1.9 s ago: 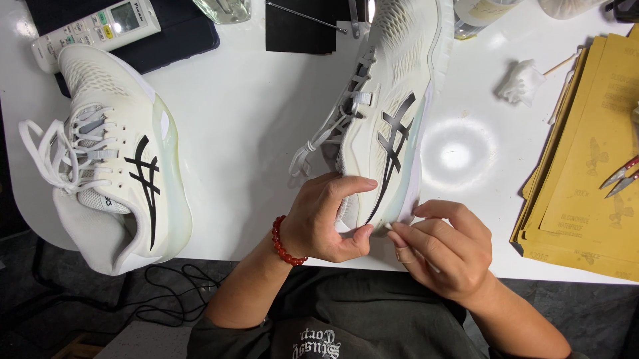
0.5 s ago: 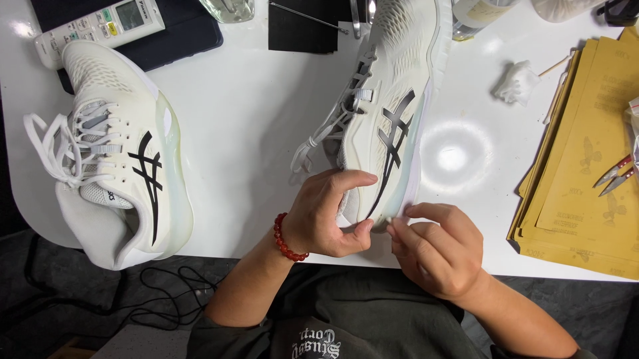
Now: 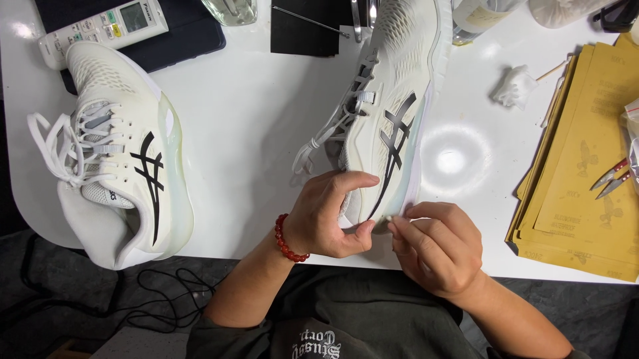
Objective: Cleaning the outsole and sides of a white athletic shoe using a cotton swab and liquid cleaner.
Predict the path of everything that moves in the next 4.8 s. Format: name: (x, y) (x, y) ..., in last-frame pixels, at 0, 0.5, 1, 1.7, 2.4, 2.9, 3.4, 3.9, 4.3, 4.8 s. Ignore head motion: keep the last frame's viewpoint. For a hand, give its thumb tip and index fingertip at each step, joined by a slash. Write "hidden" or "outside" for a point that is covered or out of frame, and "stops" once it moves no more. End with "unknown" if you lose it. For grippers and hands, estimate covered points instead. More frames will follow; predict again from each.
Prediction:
cotton swab: (395, 223) (393, 224) (391, 225) (386, 231) (390, 222) (392, 232) (402, 228) (425, 225) (444, 187) (438, 186)
right hand: (393, 225)/(396, 219) (387, 230)/(391, 223) (386, 232)/(388, 224) (387, 230)/(387, 221) (391, 224)/(389, 216) (392, 233)/(393, 227) (394, 220)/(406, 217) (400, 213)/(410, 209) (422, 182)/(423, 177) (419, 183)/(420, 173)

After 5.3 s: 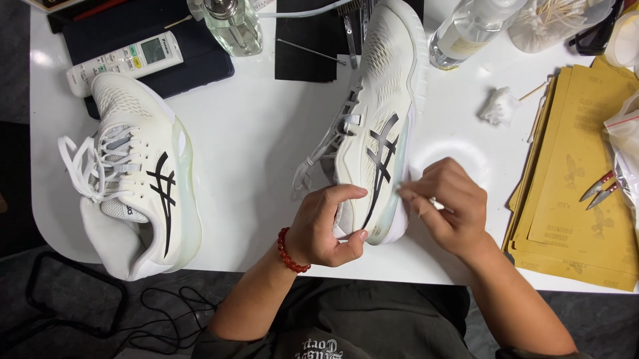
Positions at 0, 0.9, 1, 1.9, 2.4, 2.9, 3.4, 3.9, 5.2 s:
cotton swab: (423, 196) (427, 198) (427, 207) (429, 183) (425, 182) (426, 175) (457, 156) (430, 190) (431, 175)
right hand: (405, 209)/(402, 203) (410, 199)/(407, 190) (413, 200)/(410, 190) (414, 185)/(413, 176) (412, 184)/(412, 174) (411, 175)/(414, 167) (439, 153)/(432, 160) (417, 185)/(412, 180) (409, 176)/(410, 170)

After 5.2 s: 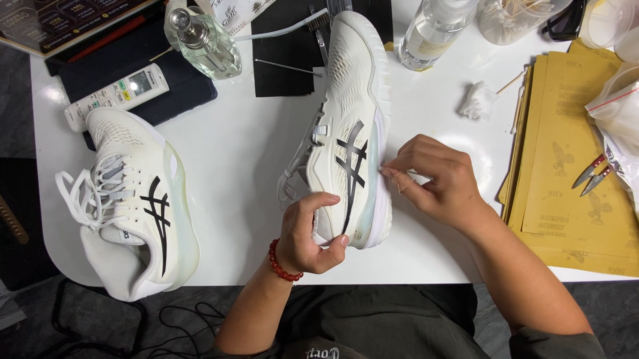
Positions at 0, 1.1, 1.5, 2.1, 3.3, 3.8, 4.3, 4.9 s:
white athletic shoe with black stripes: (352, 137) (351, 140) (347, 141) (346, 140) (325, 172) (335, 185) stops
cotton swab: (407, 174) (433, 157) (412, 173) (412, 177) (440, 157) (550, 68) outside outside
left hand: (338, 234)/(333, 201) (337, 237)/(330, 204) (334, 237)/(326, 203) (333, 237)/(324, 203) (326, 251)/(299, 202) (322, 199)/(313, 166) (457, 14)/outside (460, 8)/outside
right hand: (388, 177)/(388, 170) (420, 159)/(417, 156) (403, 181)/(397, 179) (401, 181)/(394, 182) (425, 164)/(423, 162) (515, 83)/(523, 70) outside outside

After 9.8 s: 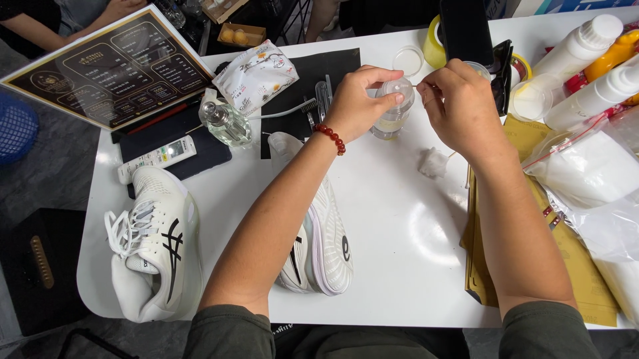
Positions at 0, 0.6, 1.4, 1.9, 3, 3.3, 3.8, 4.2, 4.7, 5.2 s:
white athletic shoe with black stripes: (318, 219) (318, 219) (320, 192) (340, 180) (343, 181) stops
cotton swab: (417, 86) (418, 95) (403, 232) (399, 258) (393, 267) (394, 268) (394, 268) (411, 267) (397, 260) (395, 265)
left hand: (402, 98)/(404, 75) (394, 109)/(390, 77) (322, 262)/(286, 223) (362, 273)/(335, 226) (368, 270)/(338, 231) stops
right hand: (422, 88)/(428, 87) (421, 100)/(423, 97) (405, 260)/(392, 236) (380, 252)/(381, 241) (369, 260)/(372, 246) (370, 259)/(373, 246) (371, 259)/(372, 246) (386, 259)/(390, 250) (384, 256)/(388, 249) (377, 257)/(379, 251)

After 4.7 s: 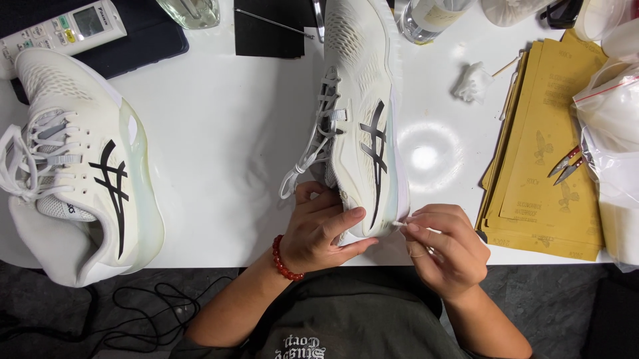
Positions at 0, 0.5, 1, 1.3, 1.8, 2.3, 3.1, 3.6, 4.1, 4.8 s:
white athletic shoe with black stripes: (365, 124) (364, 123) (364, 121) (366, 122) (370, 133) (369, 142) (366, 143) (368, 138) (366, 133) (367, 146)
cotton swab: (417, 231) (416, 237) (414, 240) (418, 234) (509, 155) (494, 113) stops
left hand: (379, 241)/(362, 211) (378, 240)/(361, 211) (377, 240)/(360, 212) (376, 242)/(361, 213) (374, 242)/(362, 216) (376, 242)/(362, 219) (373, 241)/(356, 217) (374, 240)/(356, 214) (375, 237)/(356, 213) (373, 264)/(350, 224)
right hand: (405, 229)/(415, 224) (397, 229)/(403, 227) (401, 234)/(403, 227) (406, 234)/(411, 224) (494, 154)/(506, 140) (587, 95)/(589, 86) outside outside outside outside

